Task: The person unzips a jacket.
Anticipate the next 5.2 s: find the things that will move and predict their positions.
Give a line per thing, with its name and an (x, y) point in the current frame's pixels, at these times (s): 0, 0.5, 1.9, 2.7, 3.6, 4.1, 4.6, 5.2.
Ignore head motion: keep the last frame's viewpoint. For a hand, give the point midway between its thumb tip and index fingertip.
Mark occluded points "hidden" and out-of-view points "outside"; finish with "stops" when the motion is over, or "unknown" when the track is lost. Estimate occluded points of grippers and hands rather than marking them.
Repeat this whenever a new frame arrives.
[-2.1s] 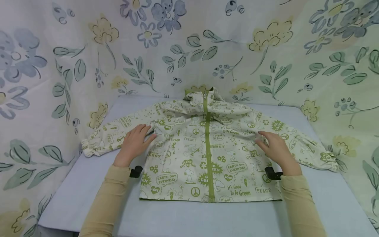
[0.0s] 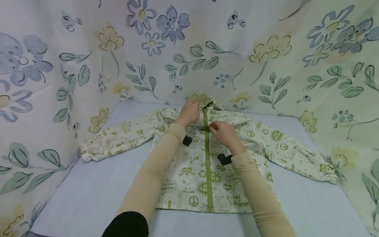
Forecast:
left hand: (199, 106) (200, 114) (202, 114) (201, 111) (199, 107) (197, 106) (197, 104) (195, 102)
right hand: (209, 128) (207, 125) (204, 119) (204, 121) (205, 121) stops

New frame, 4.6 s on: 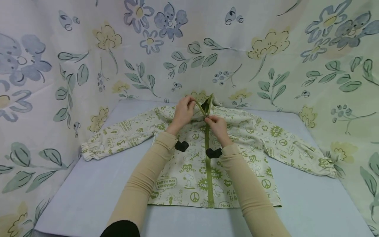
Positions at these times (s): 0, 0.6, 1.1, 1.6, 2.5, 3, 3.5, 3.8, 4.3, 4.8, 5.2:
left hand: (195, 102) (194, 100) (191, 97) (188, 96) (185, 92) (186, 92) (188, 93) (189, 90) (183, 87) (178, 85) (174, 89)
right hand: (205, 119) (206, 120) (206, 121) (206, 122) (207, 123) (207, 124) (207, 123) (208, 126) (208, 130) (208, 133) (209, 133)

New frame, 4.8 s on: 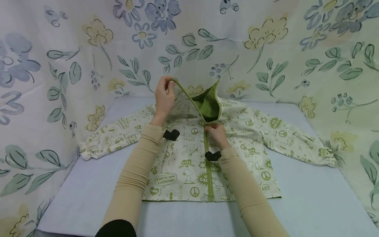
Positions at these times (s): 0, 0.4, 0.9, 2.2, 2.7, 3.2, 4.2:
left hand: (172, 80) (168, 84) (206, 121) (200, 111) stops
right hand: (206, 128) (206, 128) (207, 128) (204, 128) (205, 129) (205, 133) (206, 138)

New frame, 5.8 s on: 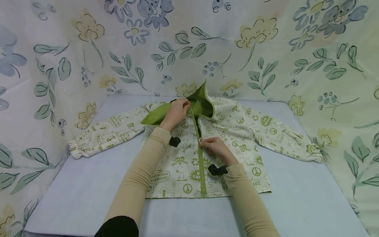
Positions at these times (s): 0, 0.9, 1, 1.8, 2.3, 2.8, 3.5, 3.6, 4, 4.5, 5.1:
left hand: (190, 105) (189, 105) (188, 105) (188, 103) (187, 102) (186, 101) (183, 97) (183, 98) (195, 111) (203, 143) (200, 143)
right hand: (200, 145) (201, 151) (201, 152) (201, 156) (201, 157) (202, 161) (202, 163) (202, 163) (203, 162) (205, 159) (206, 154)

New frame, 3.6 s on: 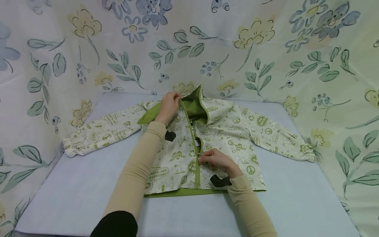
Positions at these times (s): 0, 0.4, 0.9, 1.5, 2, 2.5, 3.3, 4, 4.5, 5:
left hand: (180, 97) (193, 110) (200, 142) (197, 142) (195, 132) (194, 129) (189, 123) (187, 123) (185, 123) (184, 124)
right hand: (200, 162) (200, 161) (202, 158) (203, 153) (202, 148) (203, 148) (203, 153) (203, 158) (205, 163) (206, 167)

